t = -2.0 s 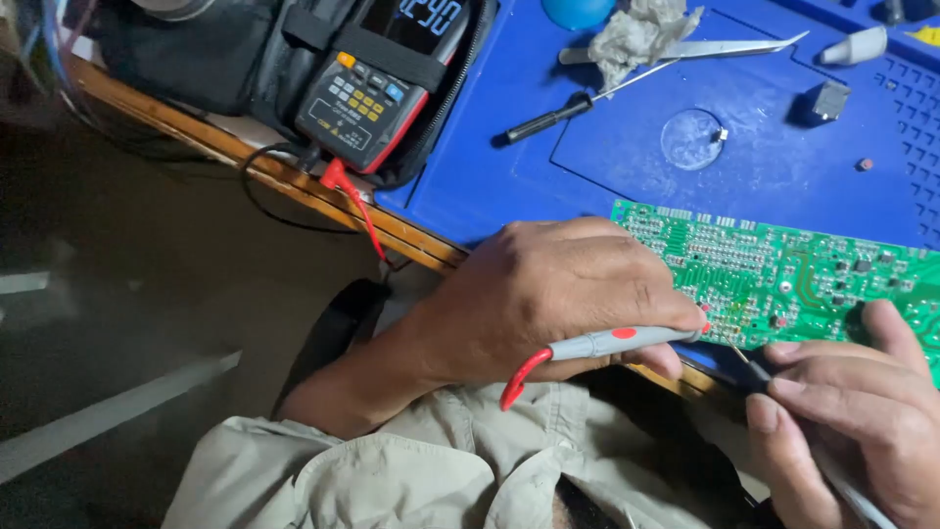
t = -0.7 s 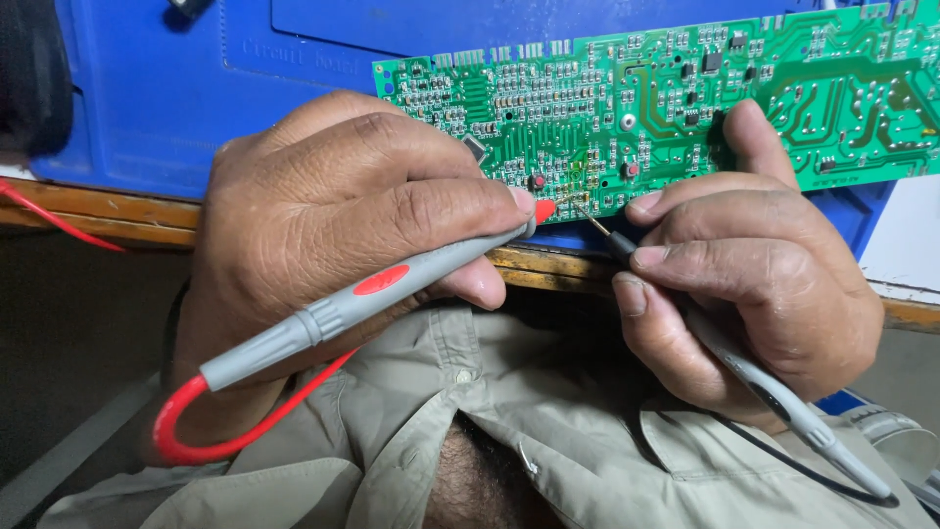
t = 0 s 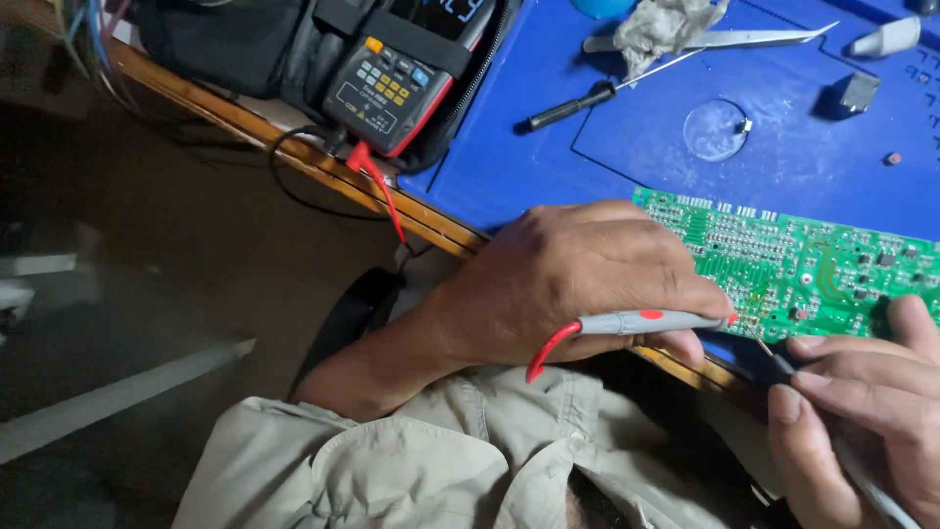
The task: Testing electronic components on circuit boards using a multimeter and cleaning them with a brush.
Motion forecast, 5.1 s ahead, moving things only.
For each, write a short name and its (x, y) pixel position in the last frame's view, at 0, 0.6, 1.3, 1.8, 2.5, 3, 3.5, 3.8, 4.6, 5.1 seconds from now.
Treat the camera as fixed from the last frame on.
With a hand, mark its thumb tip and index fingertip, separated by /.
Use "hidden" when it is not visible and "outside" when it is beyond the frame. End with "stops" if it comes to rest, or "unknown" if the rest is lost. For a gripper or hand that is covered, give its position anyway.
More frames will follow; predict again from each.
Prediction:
red and grey multimeter probe: (651, 320) (627, 316) (611, 325) (610, 326) (628, 319) (657, 323) (629, 319) (622, 320) (676, 312) (645, 323)
black and grey multimeter probe: (843, 448) (870, 480) (866, 487) (870, 484) (875, 479) (865, 474) (886, 490) (880, 484) (860, 451) (879, 490)
left hand: (701, 357)/(730, 310) (718, 324)/(739, 308) (723, 354)/(734, 307) (718, 344)/(731, 306) (724, 324)/(748, 306) (714, 366)/(753, 315) (726, 328)/(753, 301) (723, 334)/(745, 303) (715, 353)/(753, 318) (723, 359)/(747, 317)

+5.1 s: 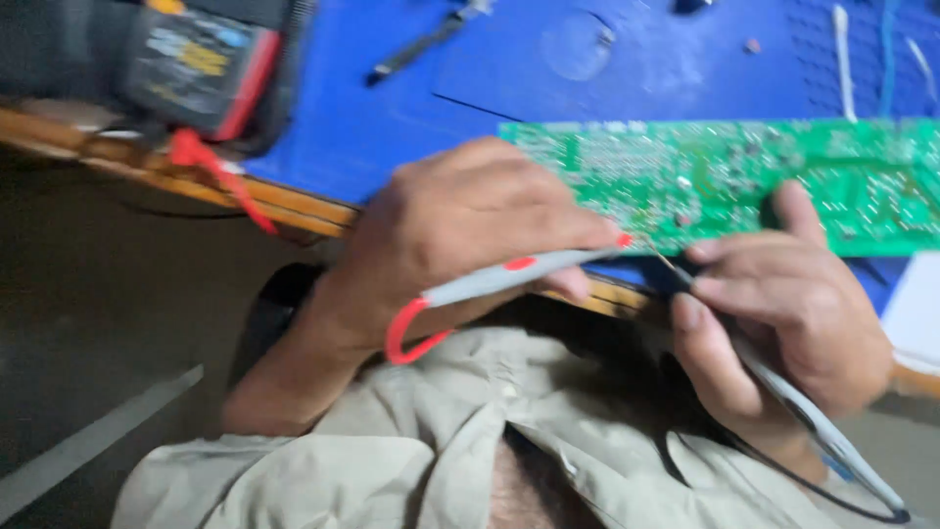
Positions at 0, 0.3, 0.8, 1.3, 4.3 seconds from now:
red and grey multimeter probe: (520, 269) (510, 285) (517, 293) (519, 292) (538, 267)
black and grey multimeter probe: (773, 382) (787, 381) (794, 378) (787, 374) hidden
left hand: (602, 290)/(616, 240) (608, 279)/(623, 237) (622, 284)/(631, 243) (617, 279)/(625, 240) (591, 307)/(585, 206)
right hand: (690, 294)/(705, 294) (696, 299)/(718, 295) (699, 294)/(724, 290) (695, 288)/(717, 284) unknown

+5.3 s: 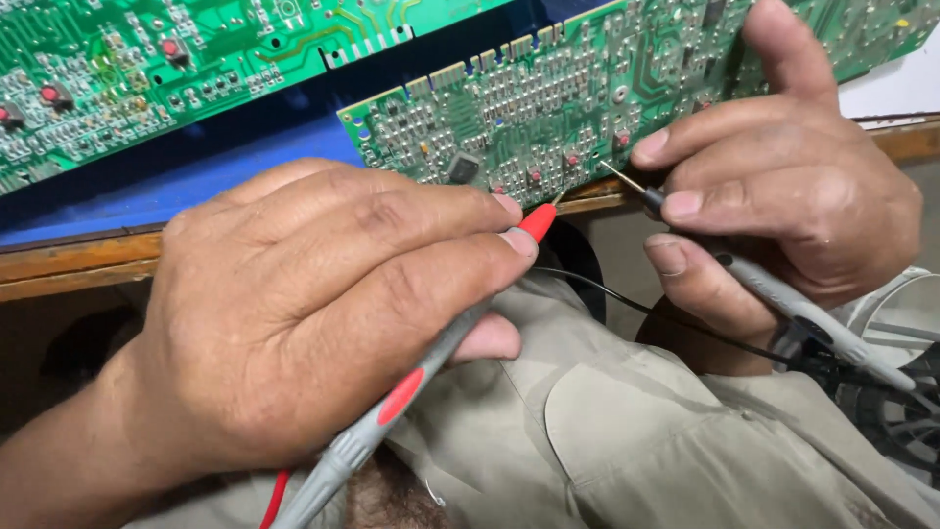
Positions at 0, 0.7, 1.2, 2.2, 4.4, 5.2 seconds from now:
red and grey multimeter probe: (419, 373) (461, 294) (472, 284) (552, 214) (517, 305) (229, 355)
black and grey multimeter probe: (771, 289) (771, 287) (773, 283) (676, 123) hidden (827, 234)
dull green circuit board: (661, 81) (667, 77) (671, 74) (635, 36) hidden (698, 57)
left hand: (530, 332)/(506, 248) (581, 285)/(556, 190) (593, 281)/(561, 190) (577, 250)/(576, 184) (567, 288)/(558, 233) (338, 290)/(339, 222)
right hand: (659, 240)/(680, 217) (649, 249)/(661, 229) (644, 227)/(662, 211) (684, 148)/(684, 124) unknown

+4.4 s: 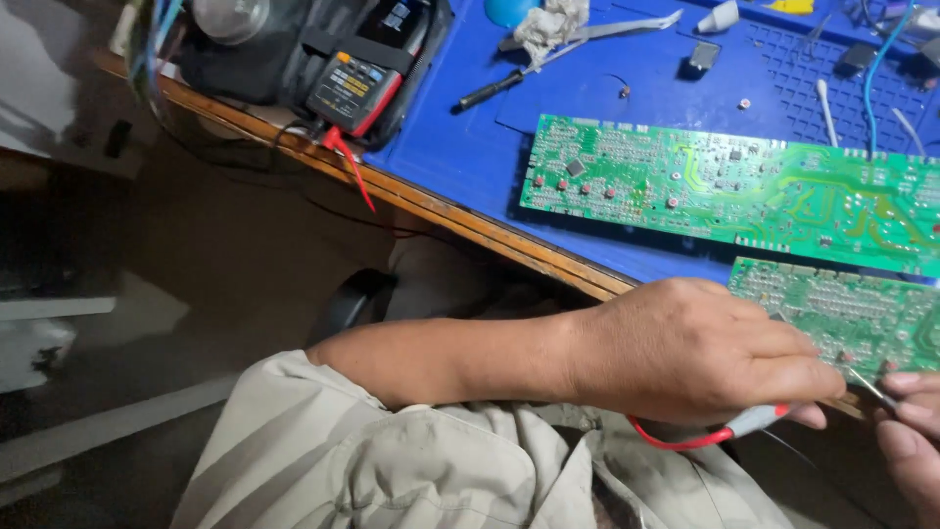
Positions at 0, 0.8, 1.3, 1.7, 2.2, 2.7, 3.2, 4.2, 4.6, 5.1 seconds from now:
red and grey multimeter probe: (767, 414) (647, 327) (614, 325) (632, 345) (561, 237) (571, 165) (564, 173) (550, 349) (580, 353) (546, 341)
black and grey multimeter probe: hidden outside outside outside outside outside (853, 353) (918, 441) (906, 460) outside
bright green circuit board: (727, 193) (727, 193) (727, 193) (727, 193) (727, 193) (731, 190) (722, 178) (708, 186) stops
dull green circuit board: hidden outside outside outside outside (933, 365) (805, 315) (772, 281) (768, 293) (779, 296)
left hand: (823, 417)/(822, 385) (708, 331)/(717, 303) (676, 334)/(679, 299) (681, 356)/(700, 318) (621, 246)/(615, 196) (591, 258)/(595, 129) (596, 249)/(583, 129) (607, 380)/(639, 309) (659, 351)/(657, 329) (615, 350)/(625, 324)

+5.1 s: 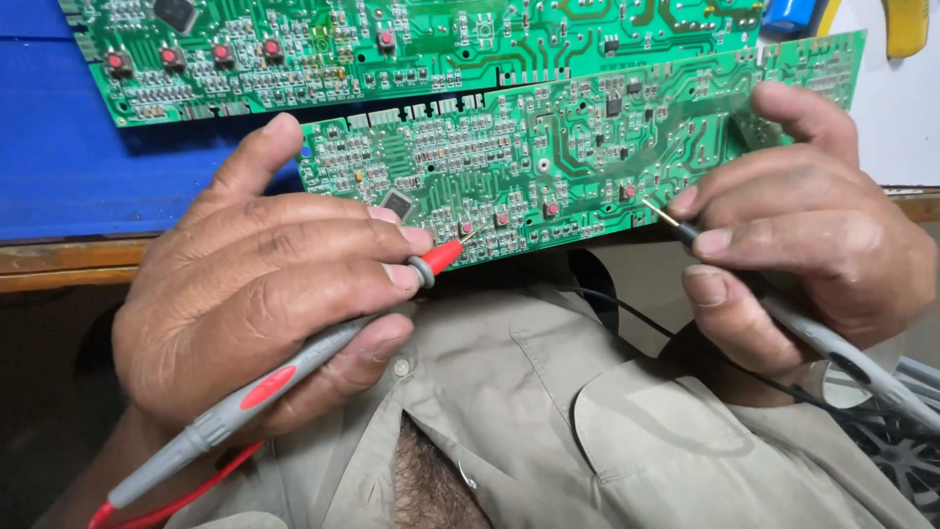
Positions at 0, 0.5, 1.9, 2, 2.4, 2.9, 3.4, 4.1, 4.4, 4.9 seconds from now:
red and grey multimeter probe: (286, 370) (375, 350) (353, 352) (348, 351) (351, 347) (336, 358) (339, 353) (367, 304) (373, 292) (356, 306)
black and grey multimeter probe: (808, 326) (751, 316) (758, 315) (761, 320) (739, 325) (719, 322) (724, 319) (715, 295) (712, 286) (707, 272)
dull green circuit board: (590, 154) (593, 147) (609, 155) (605, 151) (609, 146) (608, 148) (609, 150) (608, 140) (613, 131) (600, 149)
left hand: (405, 320)/(403, 282) (490, 295)/(478, 265) (457, 313)/(448, 279) (454, 309)/(446, 277) (457, 292)/(454, 271) (445, 294)/(446, 273) (443, 289)/(441, 277) (426, 293)/(424, 277) (428, 281)/(426, 272) (415, 293)/(410, 284)
right hand: (702, 265)/(713, 250) (631, 276)/(653, 255) (633, 274)/(644, 252) (632, 280)/(646, 253) (615, 289)/(630, 261) (592, 284)/(610, 256) (597, 285)/(614, 259) (624, 237)/(627, 206) (623, 230)/(631, 199) (609, 251)/(609, 224)

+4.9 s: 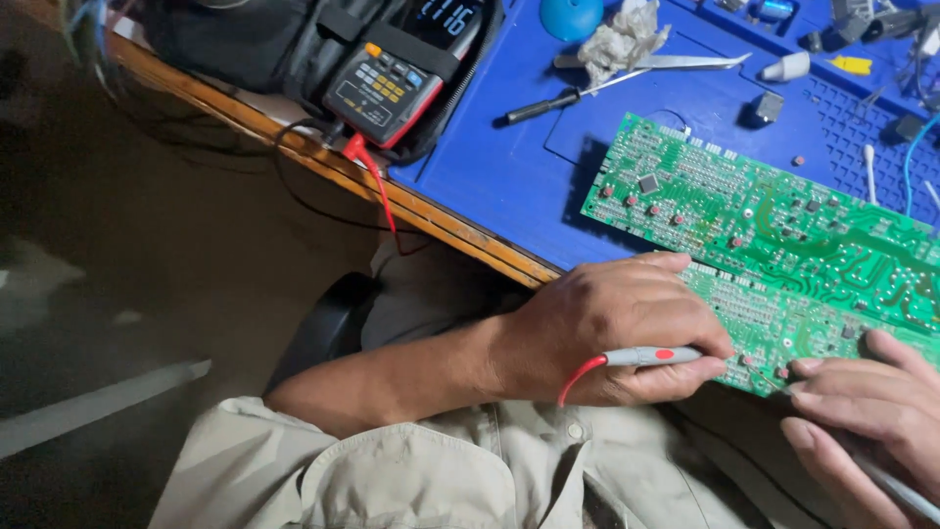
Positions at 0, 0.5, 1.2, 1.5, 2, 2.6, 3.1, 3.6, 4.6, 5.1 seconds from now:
red and grey multimeter probe: (664, 356) (646, 356) (626, 346) (594, 251) (595, 249) (602, 256) (603, 257) (605, 262) (628, 265) (603, 261)
black and grey multimeter probe: (881, 476) (912, 501) (901, 464) (846, 375) (823, 361) (825, 360) (827, 360) (830, 360) (806, 361) (832, 367)
dull green circuit board: (820, 350) (824, 351) (797, 348) stops
left hand: (717, 367)/(717, 360) (723, 359)/(719, 349) (712, 339)/(707, 323) (675, 239)/(675, 228) (672, 243)/(675, 224) (677, 239)/(678, 225) (680, 243)/(679, 225) (681, 247)/(686, 228) (683, 254)/(685, 238) (679, 244)/(679, 233)
right hand: (789, 424)/(802, 403) (781, 420)/(795, 411) (804, 430)/(822, 386) (738, 320)/(765, 287) (732, 316)/(754, 277) (729, 315)/(750, 277) (733, 313)/(749, 275) (733, 312)/(749, 279) (740, 340)/(753, 293) (727, 311)/(739, 279)

